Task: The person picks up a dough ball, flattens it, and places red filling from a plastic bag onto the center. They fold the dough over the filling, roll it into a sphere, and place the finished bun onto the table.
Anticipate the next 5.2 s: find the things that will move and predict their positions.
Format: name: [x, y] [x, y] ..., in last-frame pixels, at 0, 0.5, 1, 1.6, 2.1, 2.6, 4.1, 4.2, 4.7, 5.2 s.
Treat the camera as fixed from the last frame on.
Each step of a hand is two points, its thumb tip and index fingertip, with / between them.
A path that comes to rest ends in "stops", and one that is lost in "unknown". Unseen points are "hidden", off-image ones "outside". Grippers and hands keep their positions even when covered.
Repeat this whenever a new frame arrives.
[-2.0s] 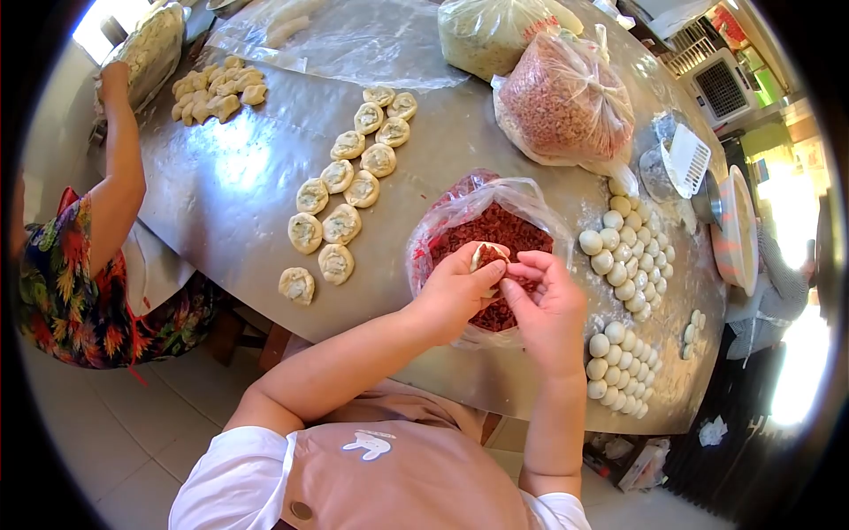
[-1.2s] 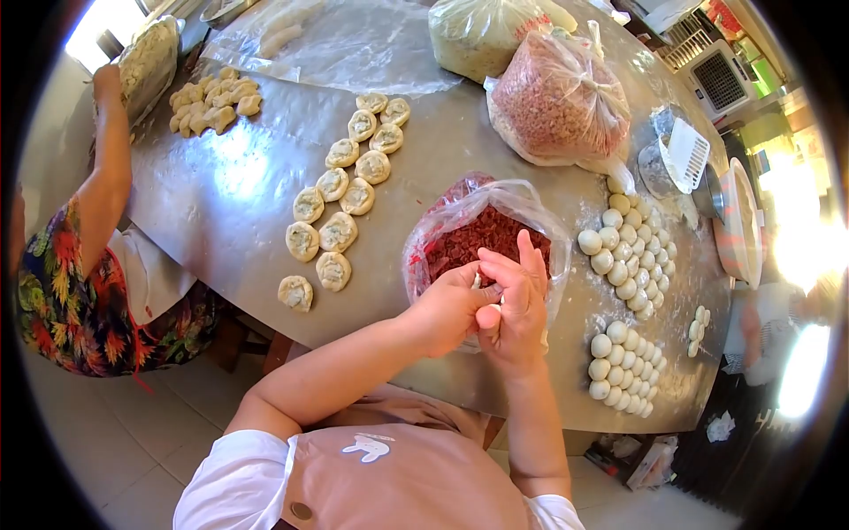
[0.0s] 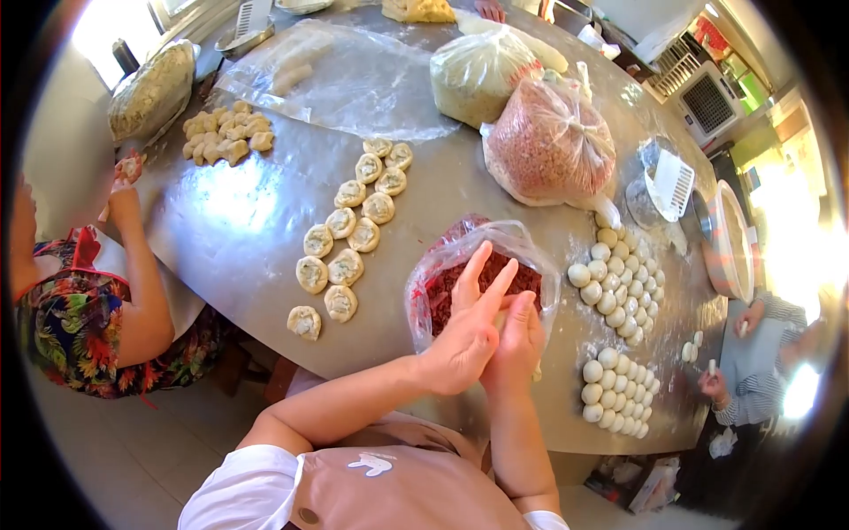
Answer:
filled dough bun: hidden hidden [461, 292] [456, 319] [529, 347] [577, 363] [591, 430] stops
left hand: [499, 335]/[510, 270] [509, 303]/[521, 285] [433, 259]/[473, 256] [491, 318]/[506, 296] [499, 324]/[509, 334] [522, 350]/[527, 306] [466, 335]/[481, 324] [463, 333]/[478, 323] [451, 330]/[469, 322] [296, 296]/[308, 284]
right hand: [520, 296]/[489, 304] [563, 280]/[557, 236] [487, 303]/[467, 275] [488, 307]/[452, 290] [523, 346]/[493, 323] [593, 359]/[578, 345] [617, 440]/[603, 439] [613, 439]/[603, 435] [612, 440]/[608, 434] [622, 402]/[628, 390]

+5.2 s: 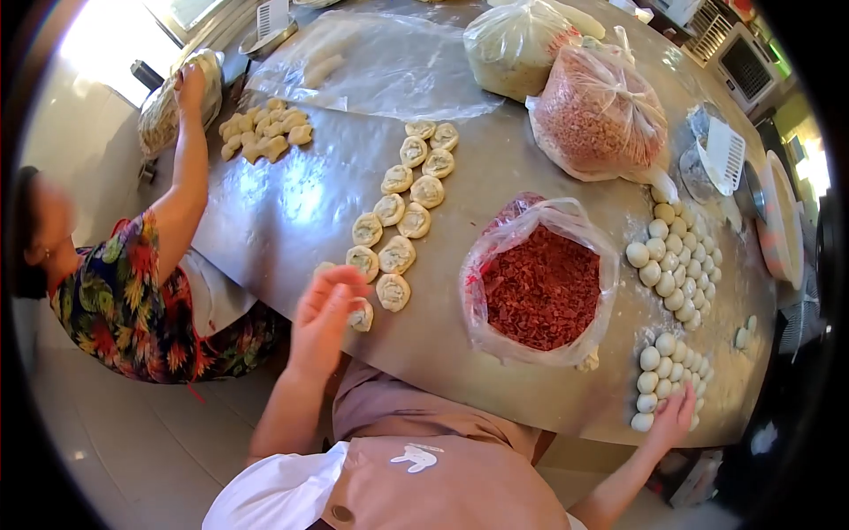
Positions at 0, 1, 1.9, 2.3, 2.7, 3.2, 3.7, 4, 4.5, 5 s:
filled dough bun: [326, 273] [341, 276] [531, 270] [533, 274] [538, 283] [544, 288] [554, 286] [557, 288] [560, 280] [560, 289]
left hand: [342, 286]/[353, 273] [350, 278]/[353, 255] [534, 261]/[552, 257] [543, 271]/[551, 264] [545, 275]/[553, 269] [543, 268]/[563, 265] [570, 290]/[582, 279] [568, 285]/[585, 282] [555, 273]/[571, 252] [560, 285]/[576, 275]
right hand: [677, 393]/[683, 380] [542, 295]/[547, 279] [545, 291]/[552, 263] [549, 296]/[555, 270] [556, 296]/[560, 277] [534, 320]/[569, 260] [582, 289]/[560, 277] [575, 290]/[566, 277] [611, 288]/[576, 243] [587, 283]/[572, 264]

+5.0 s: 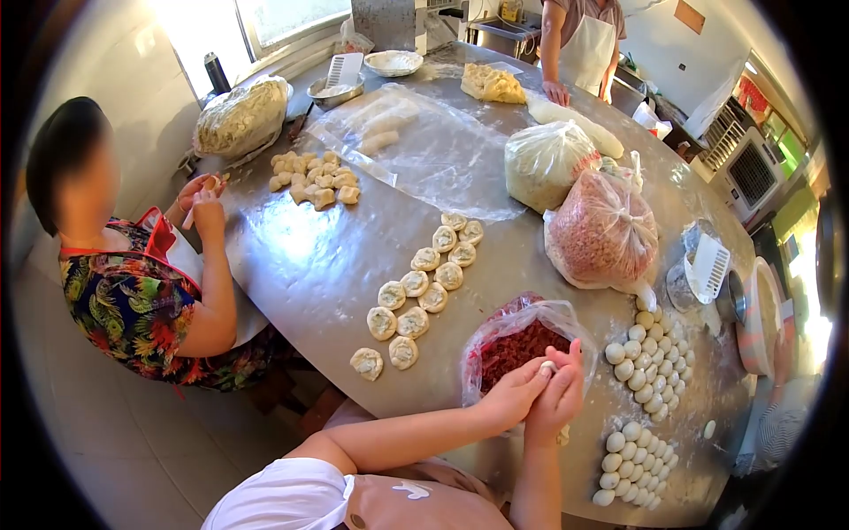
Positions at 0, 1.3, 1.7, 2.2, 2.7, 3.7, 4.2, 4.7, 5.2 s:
filled dough bun: [548, 370] hidden hidden hidden [527, 393] [519, 361] [529, 378] [526, 382] [521, 393]
left hand: [548, 367]/[561, 362] [553, 439]/[561, 373] [540, 423]/[555, 401] [535, 403]/[540, 388] [549, 378]/[554, 392] [488, 330]/[526, 314] [523, 368]/[549, 339] [537, 372]/[558, 357] [544, 390]/[562, 380]
right hand: [570, 367]/[560, 352] [547, 378]/[557, 343] [575, 378]/[568, 342] [531, 397]/[539, 392] [583, 442]/[585, 440] [525, 365]/[530, 349] [563, 380]/[527, 358] [564, 380]/[518, 370] [555, 392]/[507, 387]

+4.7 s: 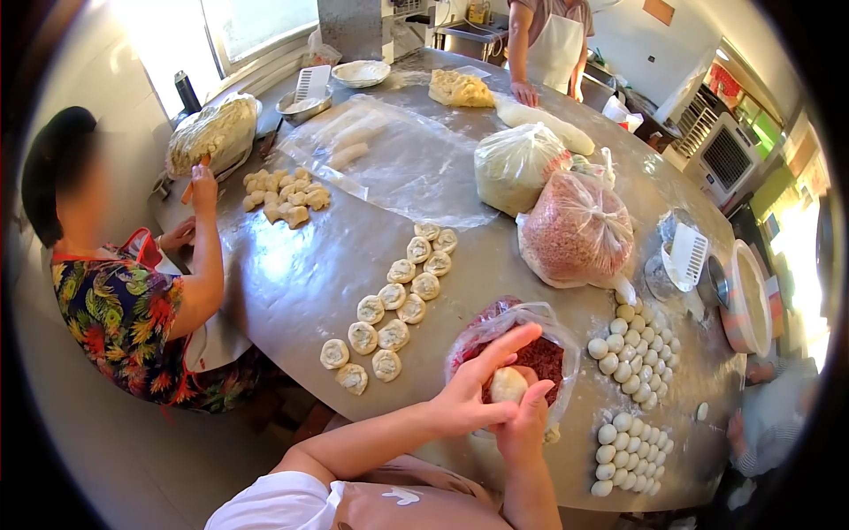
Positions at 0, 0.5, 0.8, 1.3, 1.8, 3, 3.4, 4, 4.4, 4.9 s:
filled dough bun: [508, 387] [504, 398] [503, 400] [501, 399] [497, 377] [620, 495] [613, 495] stops
left hand: [518, 378]/[537, 361] [526, 394]/[544, 382] [509, 371]/[532, 375] [492, 383]/[535, 375] [453, 349]/[510, 324] [534, 432]/[538, 399] [514, 424]/[521, 399] [368, 391]/[373, 375] [307, 344]/[283, 329] [320, 350]/[316, 336]
right hand: [546, 382]/[500, 376] [538, 394]/[491, 392] [528, 395]/[495, 382] [543, 390]/[504, 377] [535, 371]/[490, 363] [626, 486]/[617, 501] [641, 493]/[630, 501] [504, 368]/[529, 343] [492, 374]/[514, 349] [500, 374]/[511, 359]

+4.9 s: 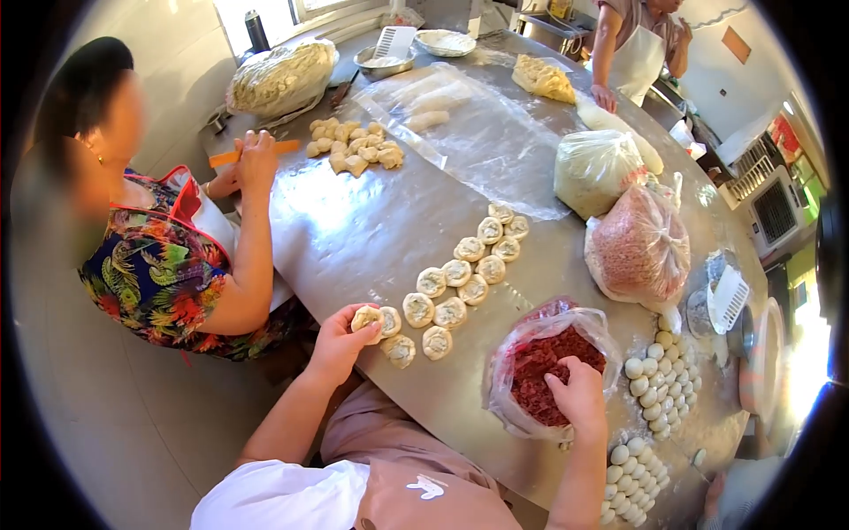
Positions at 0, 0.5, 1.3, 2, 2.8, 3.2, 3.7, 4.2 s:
filled dough bun: [367, 322] [554, 386] [568, 381] [564, 381] [585, 392] [582, 394] [583, 404] [593, 407]
left hand: [379, 323]/[375, 307] [566, 381]/[569, 379] [571, 368]/[580, 370] [568, 369]/[577, 367] [571, 372]/[580, 371] [571, 372]/[579, 372] [566, 385]/[580, 381] [586, 380]/[601, 390]
right hand: [550, 378]/[563, 364] [579, 379]/[587, 369] [571, 392]/[583, 373] [592, 390]/[598, 379] [592, 393]/[601, 382] [597, 390]/[605, 383] [554, 415]/[588, 378] [587, 398]/[594, 382]

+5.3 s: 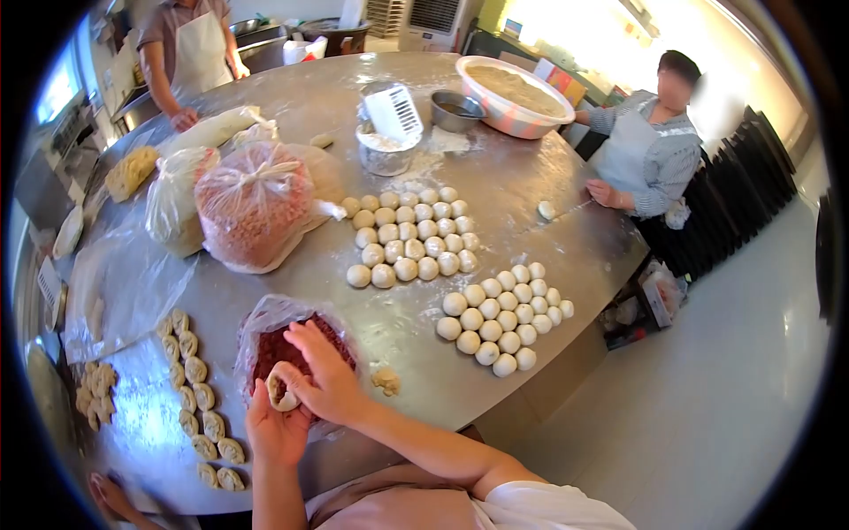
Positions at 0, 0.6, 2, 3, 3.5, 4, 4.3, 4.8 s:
filled dough bun: [283, 391] [293, 399] [281, 398] hidden hidden hidden [308, 427] [287, 439]
left hand: [257, 378]/[280, 360] [266, 388]/[291, 377] [273, 397]/[281, 372] [337, 452]/[300, 366] [342, 446]/[318, 392] [309, 409]/[302, 399] [328, 433]/[322, 439] [245, 407]/[279, 438]
right hand: [286, 367]/[292, 333] [375, 276]/[394, 248] [278, 379]/[286, 334] [272, 391]/[288, 338] [261, 387]/[280, 336] [290, 424]/[289, 408] [309, 407]/[313, 404] [379, 382]/[376, 373]

